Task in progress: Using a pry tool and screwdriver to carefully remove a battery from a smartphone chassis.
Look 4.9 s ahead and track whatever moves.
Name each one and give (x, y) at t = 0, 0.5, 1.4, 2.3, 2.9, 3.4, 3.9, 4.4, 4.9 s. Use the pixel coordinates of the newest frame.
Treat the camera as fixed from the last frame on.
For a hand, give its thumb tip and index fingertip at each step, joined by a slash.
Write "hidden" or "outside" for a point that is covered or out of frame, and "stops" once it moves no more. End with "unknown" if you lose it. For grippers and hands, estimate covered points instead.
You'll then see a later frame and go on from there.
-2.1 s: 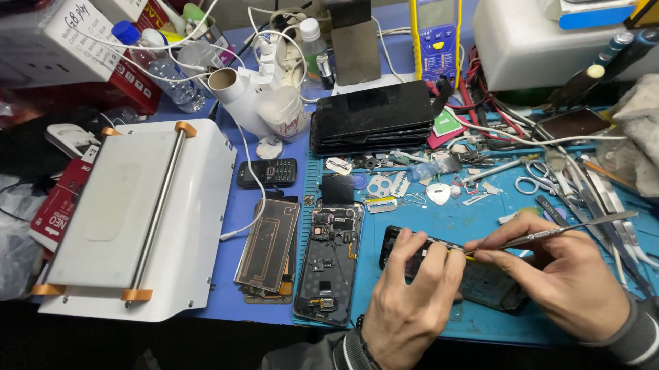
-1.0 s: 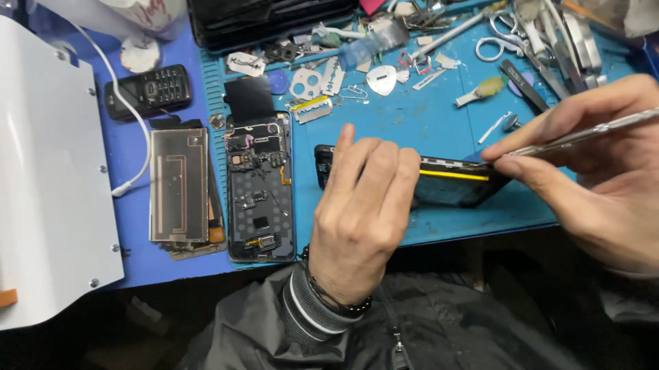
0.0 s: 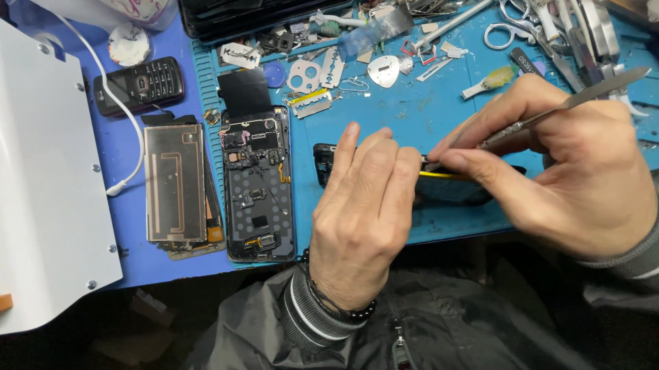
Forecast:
metal pry tool: (535, 120) (549, 125) (552, 136) (580, 113) (524, 132) (571, 122) (516, 132) (587, 140) (523, 129)
left hand: (408, 174)/(413, 144) (403, 173)/(410, 152) (411, 168)/(414, 149) (400, 172)/(404, 153) (405, 173)/(409, 156) (397, 174)/(404, 153) (398, 170)/(406, 144) stops
right hand: (458, 158)/(462, 154) (478, 168)/(481, 162) (459, 166)/(476, 151) (486, 154)/(488, 151) (461, 170)/(476, 163) (503, 164)/(498, 157) (451, 170)/(461, 161) (507, 170)/(524, 173) (455, 163)/(468, 158)

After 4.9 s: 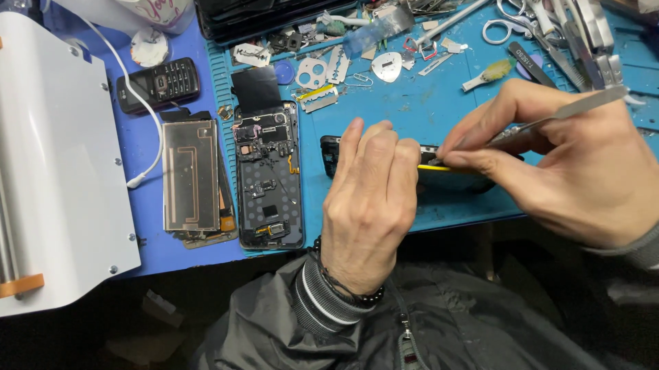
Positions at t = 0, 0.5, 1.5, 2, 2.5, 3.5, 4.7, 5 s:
yellow-edged phone battery: (441, 180) (438, 180) (437, 185) (442, 179) (438, 181) (440, 182) (424, 215) (418, 214)
metal pry tool: (530, 126) (568, 142) (563, 137) (513, 130) (569, 135) (538, 142) (527, 131) (509, 123)
left hand: (408, 164)/(412, 142) (403, 161)/(410, 143) (406, 163)/(409, 158) (417, 168)/(420, 145) (408, 169)/(413, 147) (409, 160)/(411, 152) (405, 189)/(399, 207) (409, 228)/(412, 230)
right hand: (464, 160)/(477, 155) (498, 167)/(529, 163) (494, 168)/(506, 175) (454, 164)/(465, 158) (491, 166)/(514, 165) (484, 171)/(502, 171) (487, 152)/(480, 137) (482, 138)/(471, 120)

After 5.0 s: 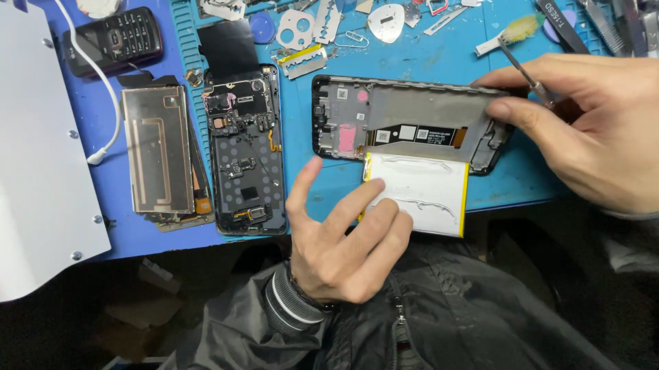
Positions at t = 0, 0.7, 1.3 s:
yellow-edged phone battery: (414, 194) (384, 239) (376, 247)
metal pry tool: (535, 85) (525, 74) (484, 115)
left hand: (404, 210)/(406, 213) (369, 268)/(376, 266) (361, 275)/(363, 276)
right hand: (499, 103)/(488, 80) (489, 93)/(484, 73) (444, 190)/(473, 91)

